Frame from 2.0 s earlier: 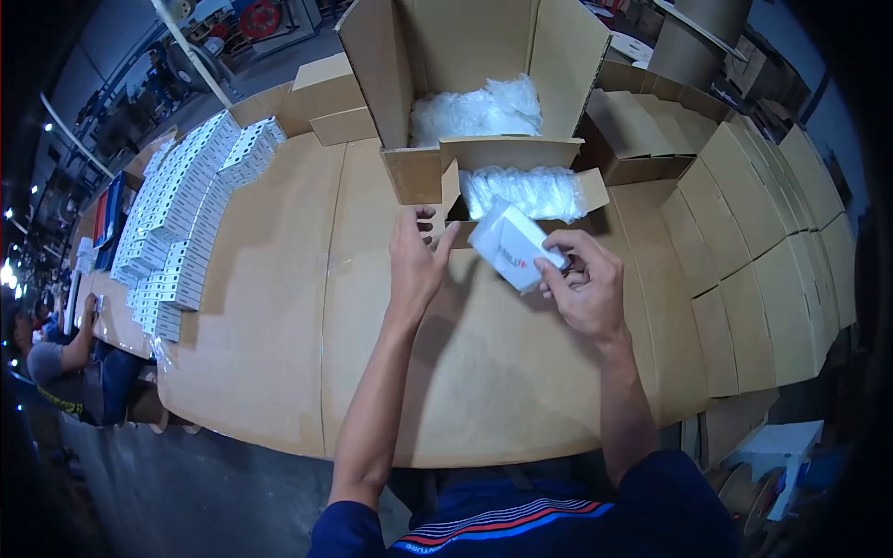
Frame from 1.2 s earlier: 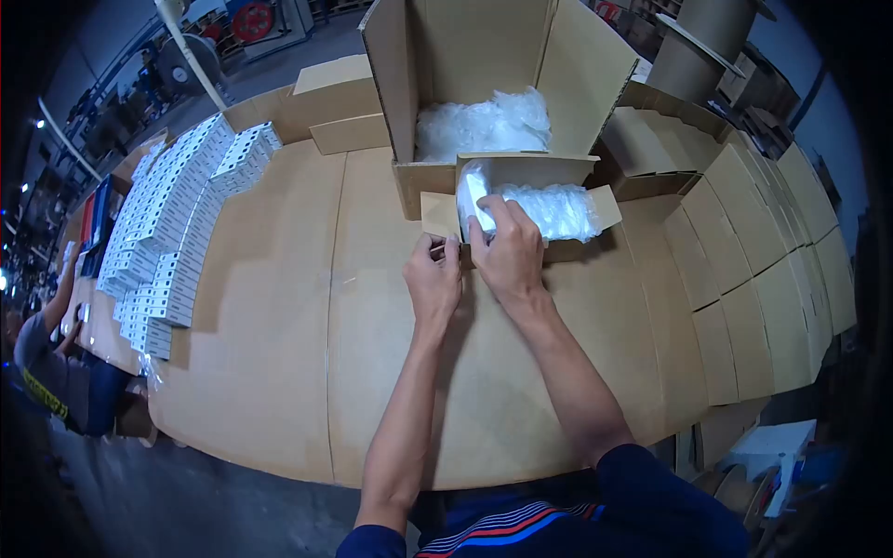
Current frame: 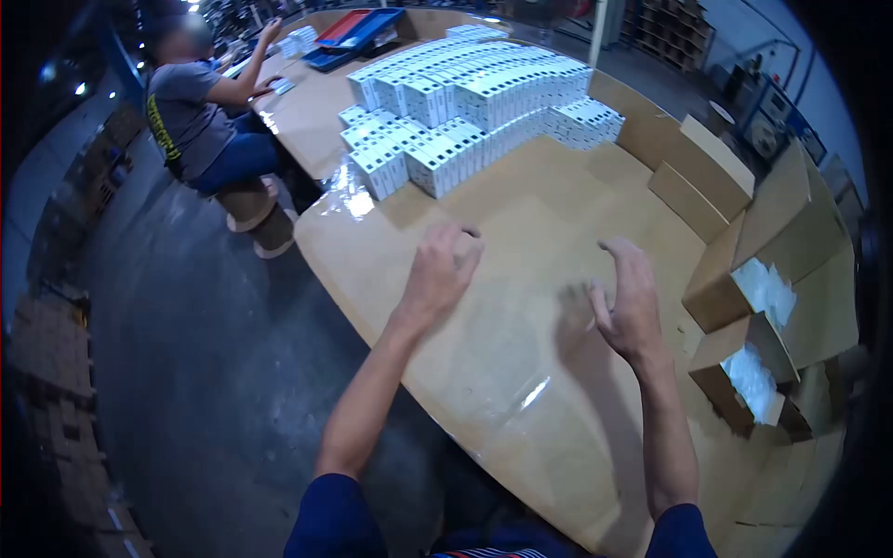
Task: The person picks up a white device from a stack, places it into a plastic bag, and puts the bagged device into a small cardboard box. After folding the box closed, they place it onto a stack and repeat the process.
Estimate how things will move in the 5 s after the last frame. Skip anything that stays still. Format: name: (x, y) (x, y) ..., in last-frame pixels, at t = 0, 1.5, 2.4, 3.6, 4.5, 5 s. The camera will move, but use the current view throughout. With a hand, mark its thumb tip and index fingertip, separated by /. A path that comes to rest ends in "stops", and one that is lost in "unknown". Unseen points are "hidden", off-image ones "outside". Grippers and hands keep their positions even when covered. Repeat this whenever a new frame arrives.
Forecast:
white square device: hidden (386, 211) (824, 298) (798, 385) (705, 469) (702, 458)
clear plastic bag: hidden hidden (772, 287) (786, 375) (674, 473) (662, 472)
left hand: (478, 249)/(472, 234) (376, 243)/(373, 228) (768, 287)/(762, 270) (795, 334)/(787, 339) (660, 469)/(689, 462) (663, 445)/(658, 432)
right hand: (599, 285)/(604, 245) (423, 209)/(414, 140) (813, 318)/(810, 305) (783, 391)/(774, 389) (696, 483)/(684, 484) (682, 476)/(678, 472)

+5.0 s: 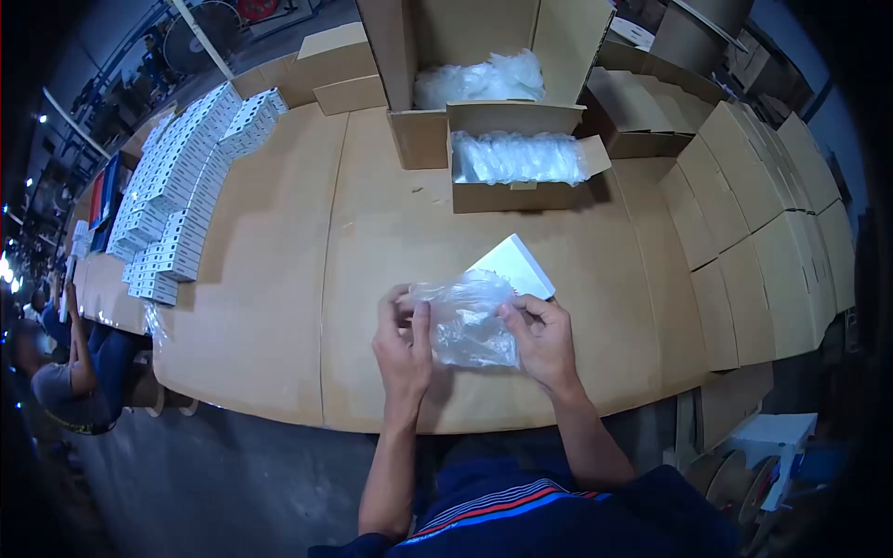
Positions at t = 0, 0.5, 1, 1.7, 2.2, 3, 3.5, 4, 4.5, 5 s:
white square device: (511, 273) (515, 280) (514, 296) (517, 286) (555, 247) (460, 272) (459, 291) (465, 306) (464, 304) (461, 312)
clear plastic bag: (466, 322) (489, 335) (484, 338) (464, 305) (476, 323) (476, 317) (467, 322) (463, 303) stops
left hand: (427, 304)/(416, 296) (478, 311)/(474, 291) (479, 298)/(466, 312) (483, 335)/(455, 290) (487, 342)/(458, 311) (488, 333)/(460, 299) (429, 310)/(445, 291) (418, 303)/(425, 270) (454, 305)/(439, 278) (432, 299)/(445, 298)
right hand: (500, 308)/(499, 306) (501, 318)/(503, 315) (507, 339)/(511, 331) (503, 324)/(513, 323) (570, 278)/(598, 228) (517, 283)/(481, 282) (509, 290)/(495, 235) (506, 284)/(503, 275) (495, 295)/(506, 253) (523, 285)/(521, 279)

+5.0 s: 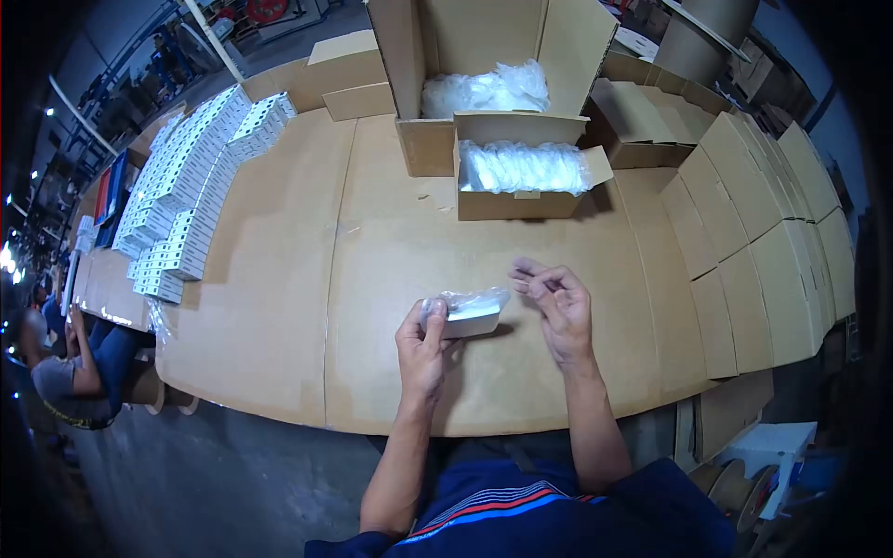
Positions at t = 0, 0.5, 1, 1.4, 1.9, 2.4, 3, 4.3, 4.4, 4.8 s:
white square device: (465, 317) (469, 323) (473, 321) (504, 162) (476, 154) (475, 157) (477, 171) hidden hidden hidden
clear plastic bag: (465, 311) (469, 320) (473, 323) (503, 159) (475, 151) (475, 156) (477, 170) hidden hidden hidden
small cardboard box: (523, 176) (523, 176) (523, 176) (523, 176) (521, 170) (519, 168) (524, 172) (545, 250) (544, 258) (551, 259)
left hand: (437, 304)/(449, 302) (427, 303)/(432, 288) (471, 327)/(469, 312) (479, 248)/(426, 174) (485, 207)/(449, 155) (481, 206)/(449, 158) (489, 212)/(456, 152) (536, 269)/(467, 212) (530, 269)/(471, 220) (506, 269)/(481, 255)
right hand: (525, 291)/(523, 285) (489, 334)/(482, 307) (505, 332)/(500, 311) (518, 186)/(530, 165) (473, 180)/(479, 157) (463, 188)/(477, 155) (554, 215)/(589, 182) (550, 266)/(589, 229) (550, 272)/(586, 232) (555, 312)/(574, 289)

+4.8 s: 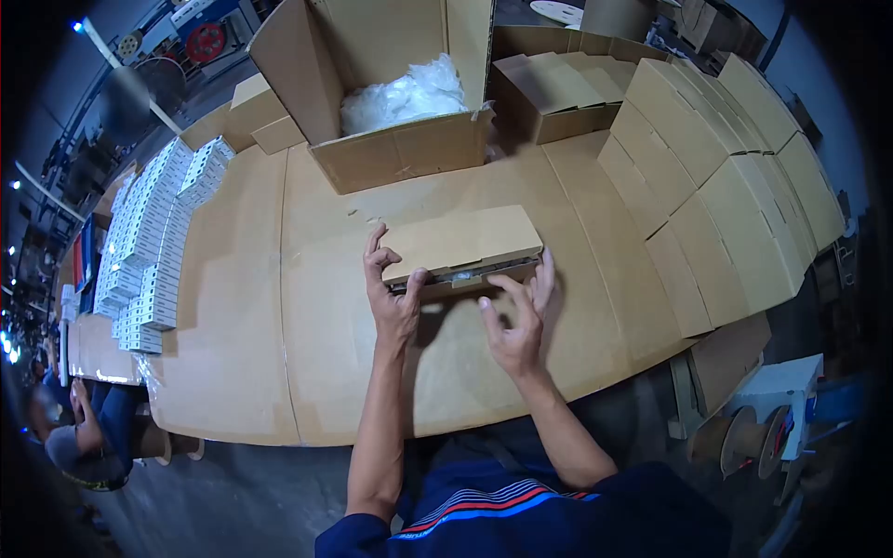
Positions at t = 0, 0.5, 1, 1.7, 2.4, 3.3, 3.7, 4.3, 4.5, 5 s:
small cardboard box: (460, 251) (458, 251) (457, 249) (455, 252) (455, 252) (458, 250) (665, 107) (756, 93) (752, 94) (749, 98)
left hand: (425, 269)/(397, 260) (421, 280)/(416, 278) (445, 293)/(449, 271) (449, 288)/(444, 286) (456, 282)/(440, 279) (424, 297)/(392, 247) (553, 97)/(545, 57) (722, 56)/(720, 49) (713, 61)/(711, 51) (709, 76)/(701, 63)
right hand: (484, 302)/(497, 275) (503, 280)/(508, 264) (524, 267)/(524, 256) (483, 280)/(487, 281) (477, 282)/(495, 263) (496, 286)/(524, 215) (708, 192)/(763, 137) (773, 124)/(798, 141) (769, 127)/(792, 141) (767, 138)/(785, 147)

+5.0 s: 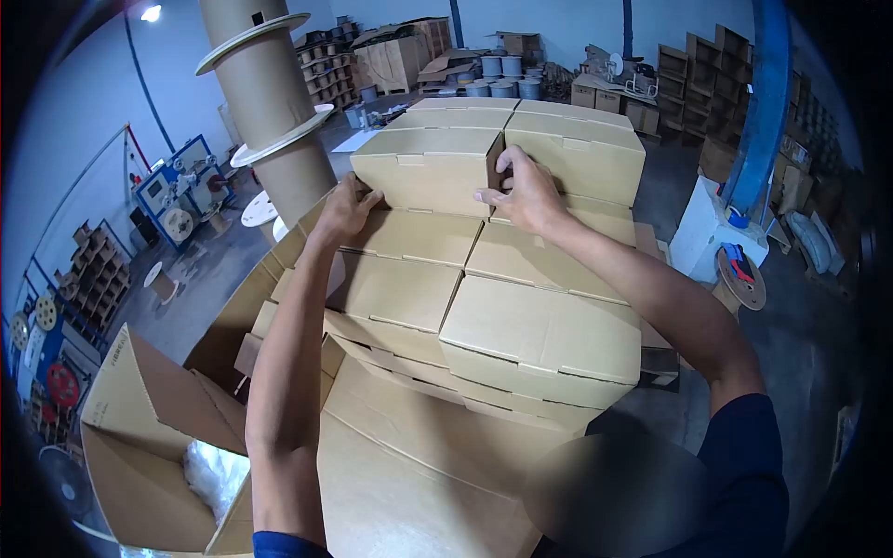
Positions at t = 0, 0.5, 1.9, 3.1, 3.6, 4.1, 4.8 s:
small cardboard box: (286, 370) (286, 370) (316, 430) outside outside (281, 533) (288, 525)
left hand: (379, 191)/(365, 180) (309, 206)/(297, 199) (321, 399)/(271, 390) outside outside (277, 554)/(233, 537) outside/(266, 552)
right hand: (475, 197)/(503, 172) (507, 233)/(524, 195) (336, 479)/(329, 422) (338, 518)/(330, 499) outside/(322, 534) (299, 523)/(265, 488) (297, 484)/(305, 467)

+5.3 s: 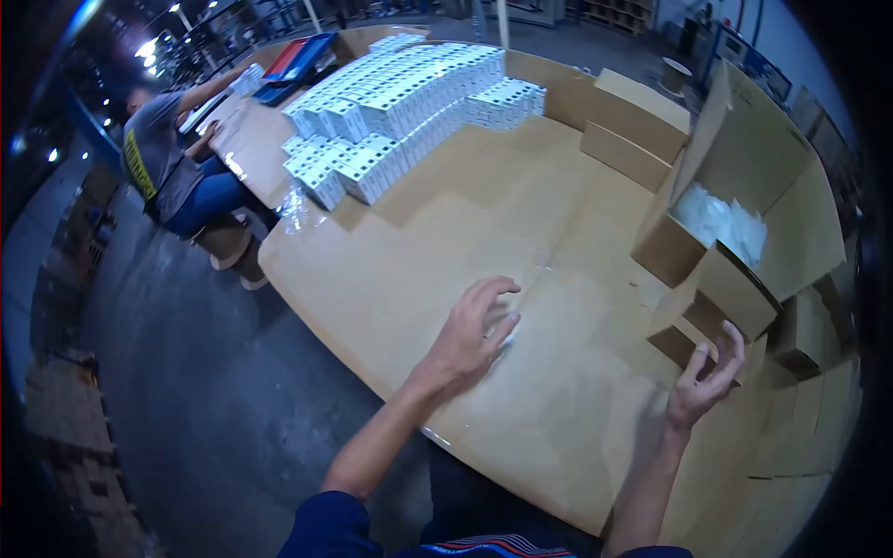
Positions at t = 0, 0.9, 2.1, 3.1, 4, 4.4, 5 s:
white square device: hidden (345, 175) (415, 209) (817, 213) (785, 205) (791, 209) (794, 224)
left hand: (516, 318)/(515, 289) (345, 174)/(346, 155) (406, 245)/(408, 230) (749, 237)/(757, 231) (773, 176)/(762, 164) (758, 174)/(752, 172) (736, 150)/(719, 126)
right hand: (707, 348)/(729, 326) (421, 193)/(408, 157) (433, 231)/(443, 195) (814, 216)/(811, 193) (765, 209)/(772, 206) (775, 209)/(773, 212) (784, 214)/(778, 218)

